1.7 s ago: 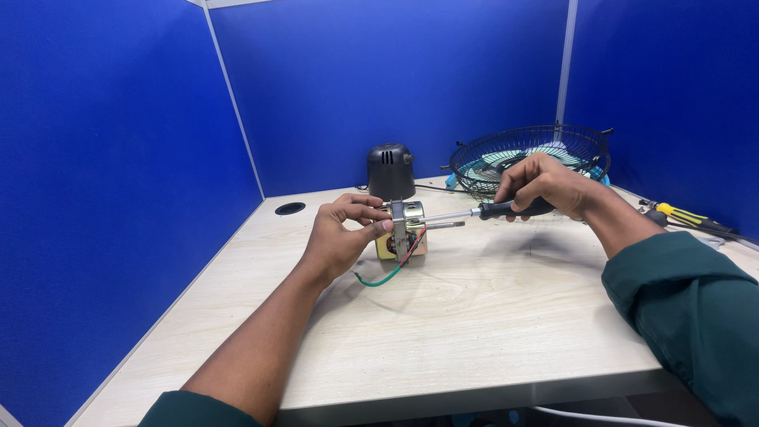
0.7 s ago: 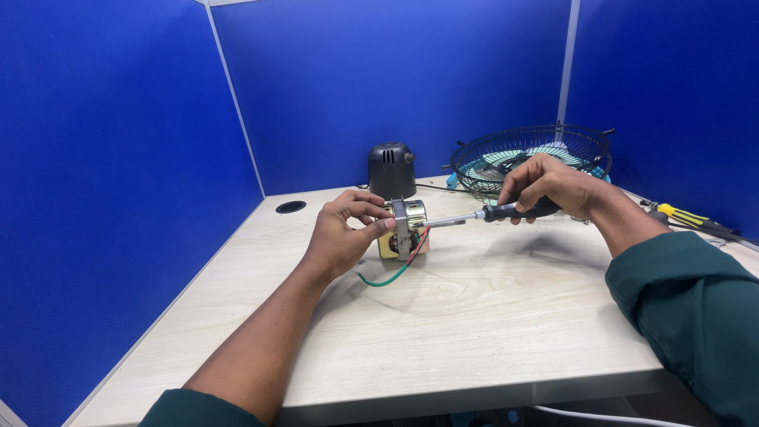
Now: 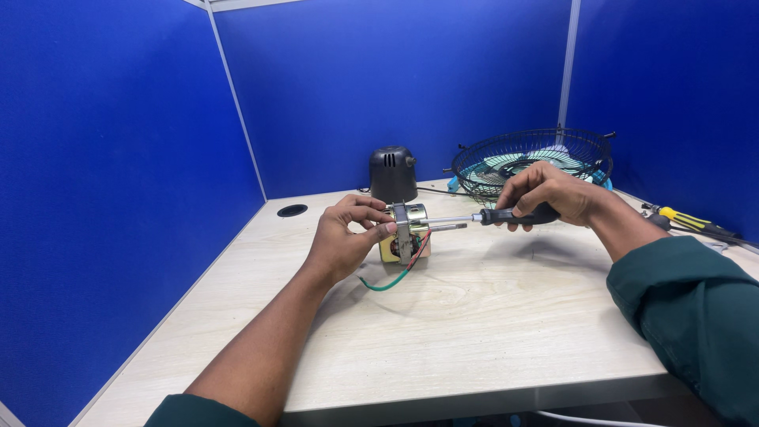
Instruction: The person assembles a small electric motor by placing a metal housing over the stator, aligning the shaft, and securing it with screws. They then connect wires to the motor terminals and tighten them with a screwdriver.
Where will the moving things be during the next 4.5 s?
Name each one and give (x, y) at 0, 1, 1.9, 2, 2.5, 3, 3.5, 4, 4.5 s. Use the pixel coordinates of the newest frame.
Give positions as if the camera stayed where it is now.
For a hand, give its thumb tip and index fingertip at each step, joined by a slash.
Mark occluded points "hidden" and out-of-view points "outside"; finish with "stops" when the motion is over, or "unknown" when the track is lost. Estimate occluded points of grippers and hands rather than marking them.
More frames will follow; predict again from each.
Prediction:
right hand: (522, 215)/(502, 213) (520, 188)/(506, 194) (516, 189)/(509, 205) (520, 200)/(511, 205) (514, 188)/(512, 205) (519, 183)/(512, 196) (514, 184)/(516, 202) (510, 183)/(510, 208) (513, 198)/(499, 202)

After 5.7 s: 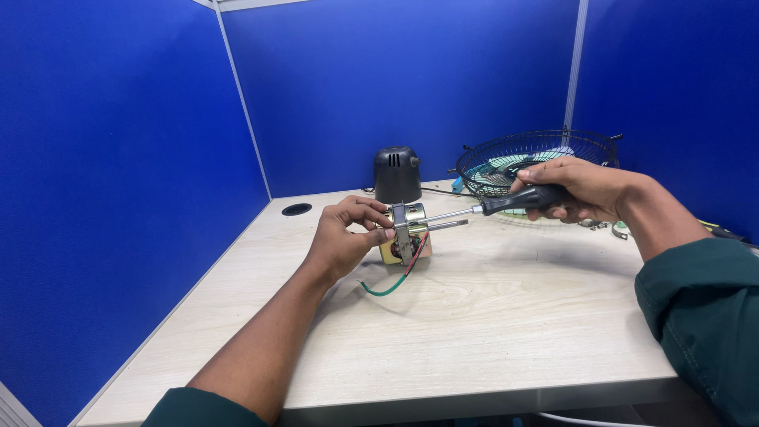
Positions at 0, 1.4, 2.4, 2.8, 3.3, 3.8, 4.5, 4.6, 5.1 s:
black-handled screwdriver: (493, 206) (494, 207) (494, 212) (494, 211) (493, 217) (492, 213) (500, 204) (501, 193) (470, 217)
left hand: (393, 236)/(389, 232) (393, 237)/(387, 235) (392, 237)/(388, 233) (392, 236)/(386, 234) (389, 237)/(387, 232) (390, 239)/(386, 236) (392, 239)/(391, 231) (394, 239)/(389, 217) (389, 247)/(379, 206)
right hand: (523, 171)/(516, 194) (522, 182)/(523, 201) (527, 204)/(515, 206) (520, 189)/(519, 214) (527, 201)/(525, 220) (524, 206)/(519, 216) (527, 197)/(521, 211) (525, 191)/(521, 206) (476, 225)/(487, 226)

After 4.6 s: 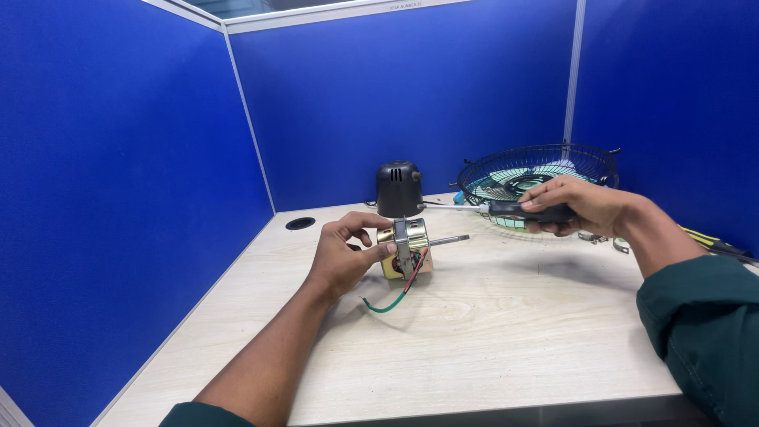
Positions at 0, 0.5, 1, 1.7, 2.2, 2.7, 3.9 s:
brass electric motor with wires: (404, 248) (405, 248) (405, 248) (407, 257) (406, 256) (399, 243) (383, 236)
black-handled screwdriver: (499, 209) (470, 231) (470, 243) stops
left hand: (395, 254)/(390, 232) (390, 262)/(380, 221) (394, 263)/(388, 227) (373, 266)/(381, 221) (401, 268)/(380, 239) (403, 253)/(371, 230) (389, 252)/(352, 221)
right hand: (525, 204)/(521, 219) (477, 238)/(488, 239) (454, 219)/(453, 219) (451, 209)/(440, 226) (434, 263)/(428, 230) (466, 218)/(461, 211) (600, 229)/(606, 224)

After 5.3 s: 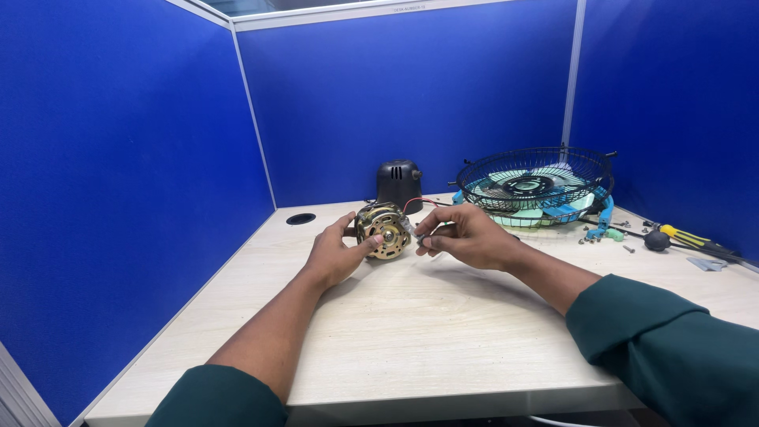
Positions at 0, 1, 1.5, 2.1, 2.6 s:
small silver metal bracket: (413, 231) (387, 239) (386, 241) (386, 238) (387, 235)
left hand: (382, 240)/(351, 214) (381, 242)/(367, 204) stops
right hand: (427, 239)/(417, 236) (405, 248)/(396, 243) (402, 249)/(394, 242) (453, 213)/(445, 213) (451, 229)/(443, 227)

